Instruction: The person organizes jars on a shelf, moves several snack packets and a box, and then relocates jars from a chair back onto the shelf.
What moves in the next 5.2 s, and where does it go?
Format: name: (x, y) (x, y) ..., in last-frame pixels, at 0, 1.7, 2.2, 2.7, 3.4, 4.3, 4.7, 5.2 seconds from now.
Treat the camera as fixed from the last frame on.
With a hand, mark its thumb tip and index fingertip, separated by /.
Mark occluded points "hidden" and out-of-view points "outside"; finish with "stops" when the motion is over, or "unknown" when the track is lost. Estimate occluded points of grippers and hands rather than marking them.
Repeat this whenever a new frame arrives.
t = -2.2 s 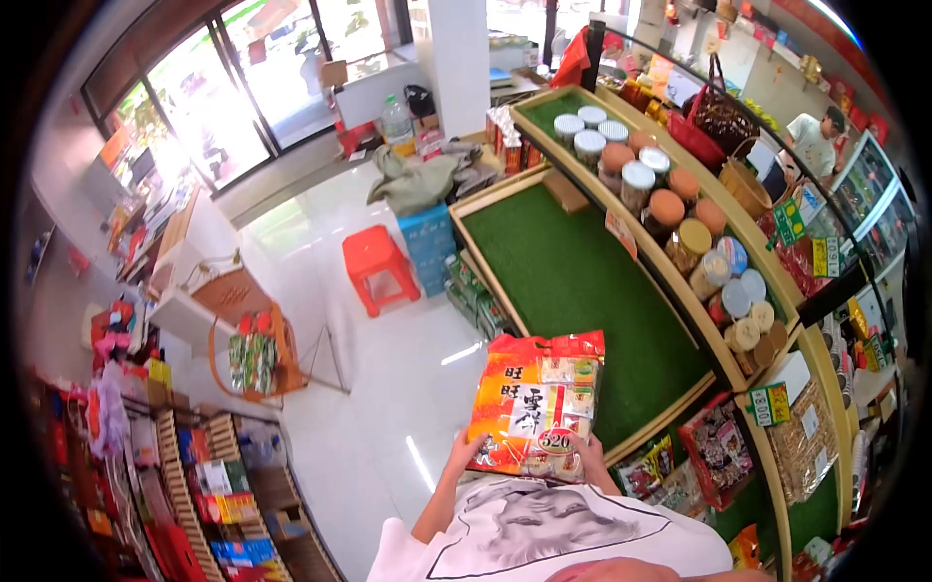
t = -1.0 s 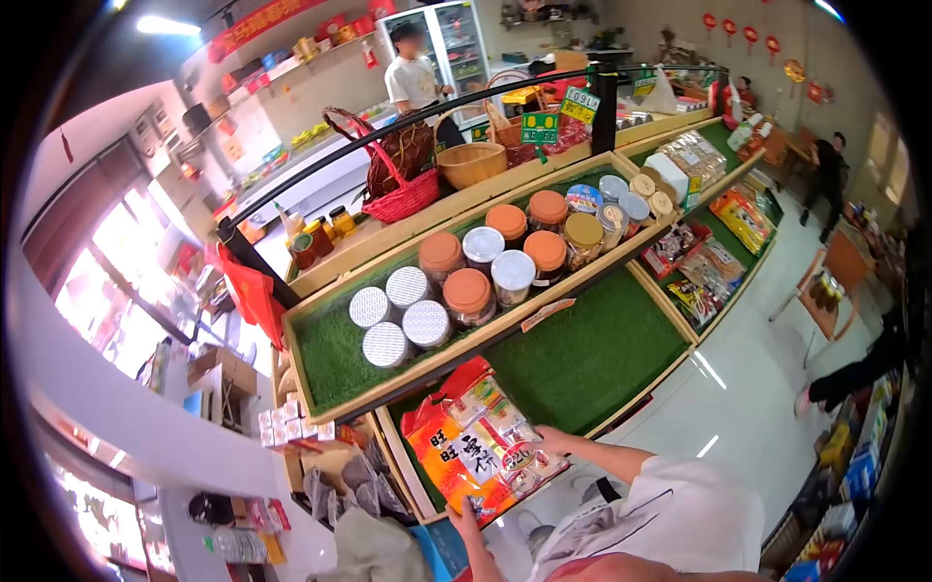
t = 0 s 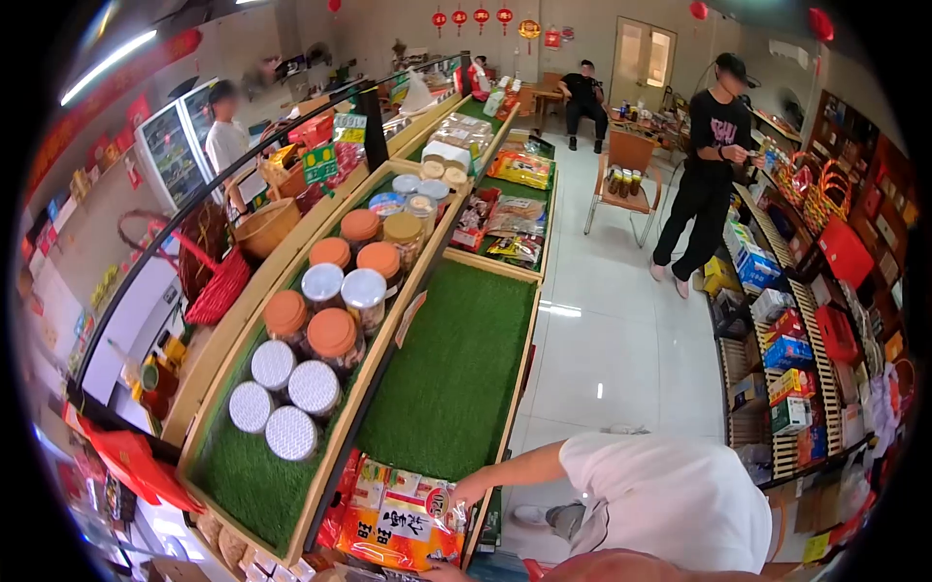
large yellow rice cracker bag: (520, 169) (520, 169) (520, 169) (520, 169) (523, 167) (536, 160) (560, 183) (567, 212)
left hand: (428, 556)/(417, 565) (571, 304)/(570, 314) (582, 254)/(578, 262) (561, 202)/(561, 209) (534, 180)/(531, 189) (553, 161)/(548, 168) (588, 181)/(583, 187) (601, 209)/(598, 218)
right hand: (464, 506)/(450, 507) (667, 310)/(668, 311) (641, 224)/(640, 229) (622, 211)/(623, 216) (546, 156)/(545, 154) (555, 149)/(551, 150) (569, 161)/(564, 163) (568, 182)/(562, 184)

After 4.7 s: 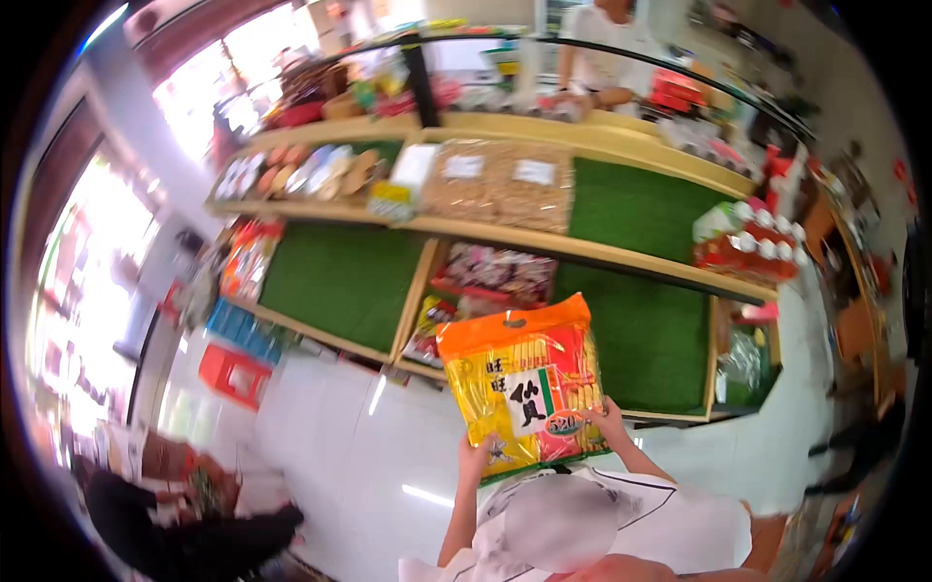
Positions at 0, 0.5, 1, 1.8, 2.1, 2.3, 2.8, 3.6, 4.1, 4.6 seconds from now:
large yellow rice cracker bag: (524, 390) (417, 377) (353, 351) (288, 303) (271, 288) (263, 278) (243, 254) (247, 259) stops
left hand: (496, 435)/(491, 427) (384, 421)/(385, 420) (327, 390)/(327, 393) (253, 324)/(250, 326) (241, 303)/(238, 303) (235, 292)/(233, 294) (223, 261)/(224, 258) (224, 264)/(226, 263) (227, 268)/(229, 266) (228, 264)/(228, 256)
right hand: (589, 413)/(593, 403) (470, 385)/(476, 376) (393, 347)/(401, 336) (292, 322)/(304, 321) (273, 300)/(284, 302) (264, 288)/(275, 290) (246, 261)/(253, 261) (250, 264)/(260, 267) (252, 268)/(258, 272) (258, 276)/(264, 280)

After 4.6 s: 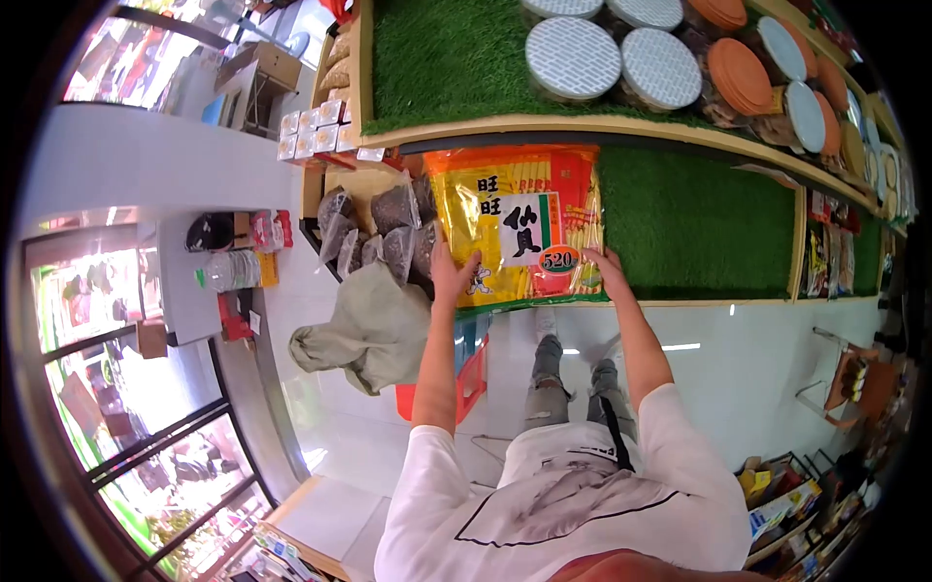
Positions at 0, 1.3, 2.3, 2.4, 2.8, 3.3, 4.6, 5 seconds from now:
large yellow rice cracker bag: (520, 227) (514, 204) hidden hidden hidden hidden hidden hidden
left hand: (476, 256)/(449, 235) (477, 251)/(467, 244) (734, 333)/(723, 326) (724, 321)/(712, 318) (764, 339)/(755, 336) (822, 357)/(816, 349) (852, 334)/(848, 331) (856, 341)/(851, 338)
right hand: (588, 252)/(589, 248) (671, 379)/(677, 371) (731, 453)/(724, 450) (744, 446)/(738, 444) (755, 434)/(749, 434) (764, 437)/(760, 436) (810, 420)/(805, 421) (821, 421)/(818, 421)

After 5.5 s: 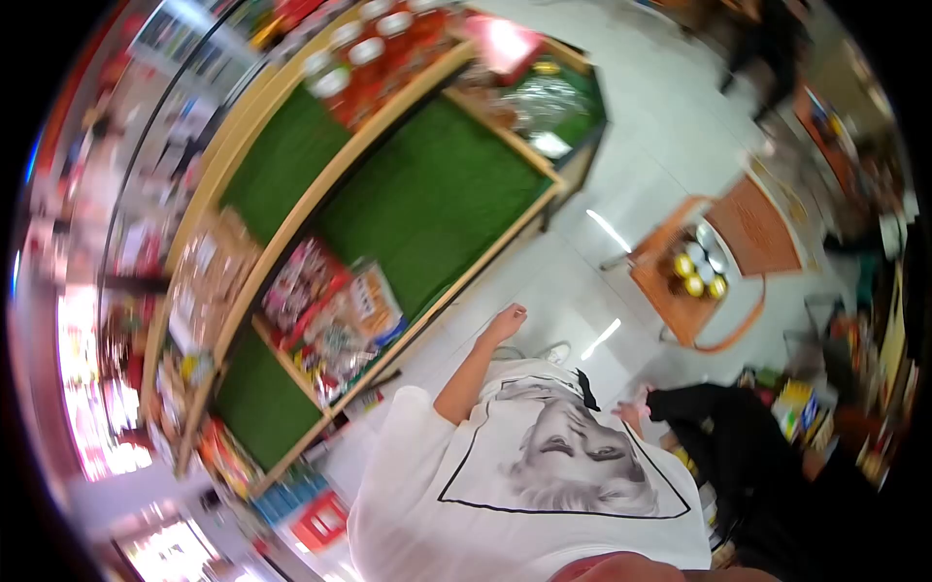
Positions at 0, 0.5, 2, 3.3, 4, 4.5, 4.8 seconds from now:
clear snack pouch with white label: (373, 298) (373, 298) (362, 294) (371, 294) (372, 305) (364, 307) (355, 324)
left hand: (523, 317)/(522, 313) (416, 374)/(417, 374) (362, 330)/(355, 331) (359, 312)/(356, 318) (366, 320)/(370, 316) (361, 323)/(357, 317) (350, 343)/(355, 342)
right hand: (624, 397)/(620, 399) (557, 322)/(561, 321) (482, 248)/(489, 250) (366, 309)/(384, 303) (376, 320)/(390, 302) (359, 311)/(367, 305) (346, 330)/(355, 323)

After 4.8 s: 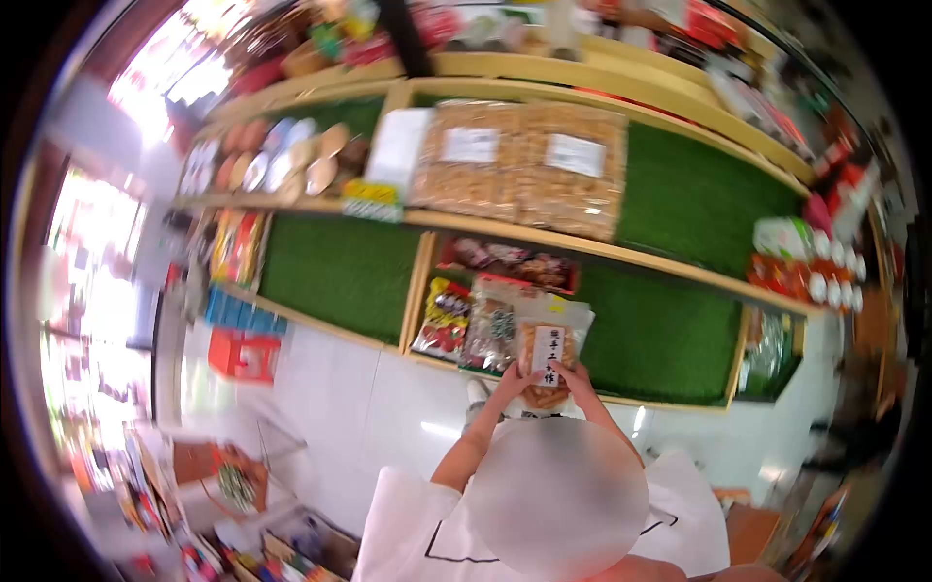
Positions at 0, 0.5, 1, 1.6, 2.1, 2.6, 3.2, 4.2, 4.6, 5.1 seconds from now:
clear snack pouch with white label: (549, 352) (449, 345) (334, 326) (294, 277) (289, 271) (289, 273) (289, 273) (289, 273) (289, 273) hidden
clear snack packet with green lettering: (494, 326) (494, 326) (494, 326) (494, 326) (494, 326) (494, 326) (503, 327) (405, 352) (332, 319) (301, 275)
left hand: (541, 373)/(529, 362) (429, 369)/(425, 360) (318, 354)/(314, 344) (281, 300)/(274, 287) (270, 286)/(265, 273) (297, 310)/(297, 292) (454, 350)/(460, 337) (362, 353)/(373, 339) (291, 324)/(298, 311) (262, 282)/(260, 270)
right hand: (554, 362)/(557, 358) (449, 353)/(457, 351) (334, 340)/(343, 331) (289, 295)/(302, 284) (288, 303)/(303, 294) (360, 374)/(369, 376) (505, 361)/(524, 370) (412, 360)/(418, 356) (320, 319)/(332, 314) (285, 282)/(299, 278)

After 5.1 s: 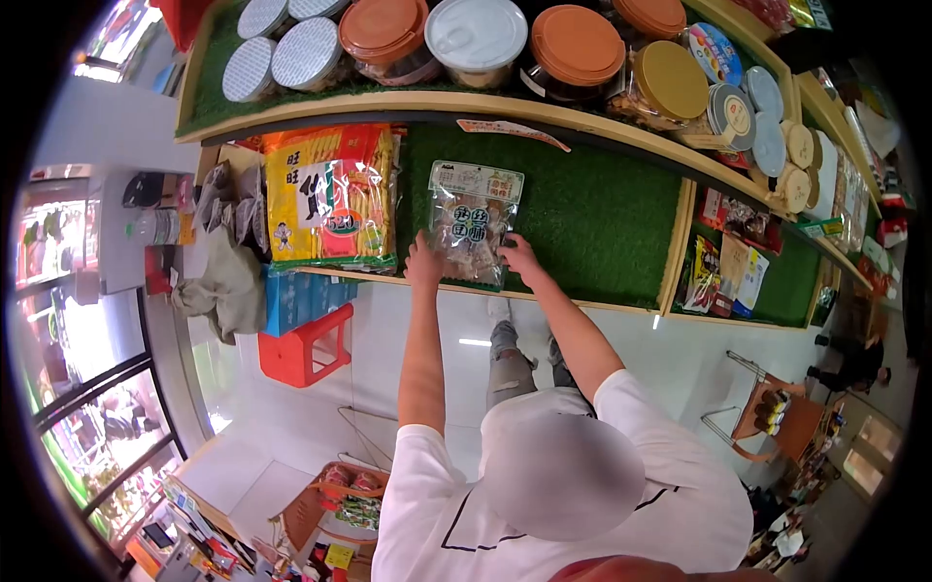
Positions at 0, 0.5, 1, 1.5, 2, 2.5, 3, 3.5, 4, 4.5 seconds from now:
small yellow, black and red snack packet: (703, 274) (703, 274) (703, 274) (711, 273) (698, 295) (594, 254) (532, 241) (560, 238) (627, 265) (627, 265)
left hand: (438, 255)/(421, 233) (518, 293)/(525, 259) (656, 310)/(652, 295) (711, 293)/(699, 281) (692, 308)/(688, 293) (572, 280)/(564, 259) (547, 292)/(534, 264) (561, 291)/(548, 261) (697, 301)/(697, 283) (698, 292)/(684, 272)
right hand: (495, 249)/(505, 235) (595, 331)/(598, 323) (694, 339)/(693, 336) (717, 300)/(722, 298) (699, 303)/(689, 298) (593, 269)/(592, 260) (534, 259)/(535, 250) (647, 299)/(647, 287) (730, 324)/(726, 316) (703, 300)/(716, 296)

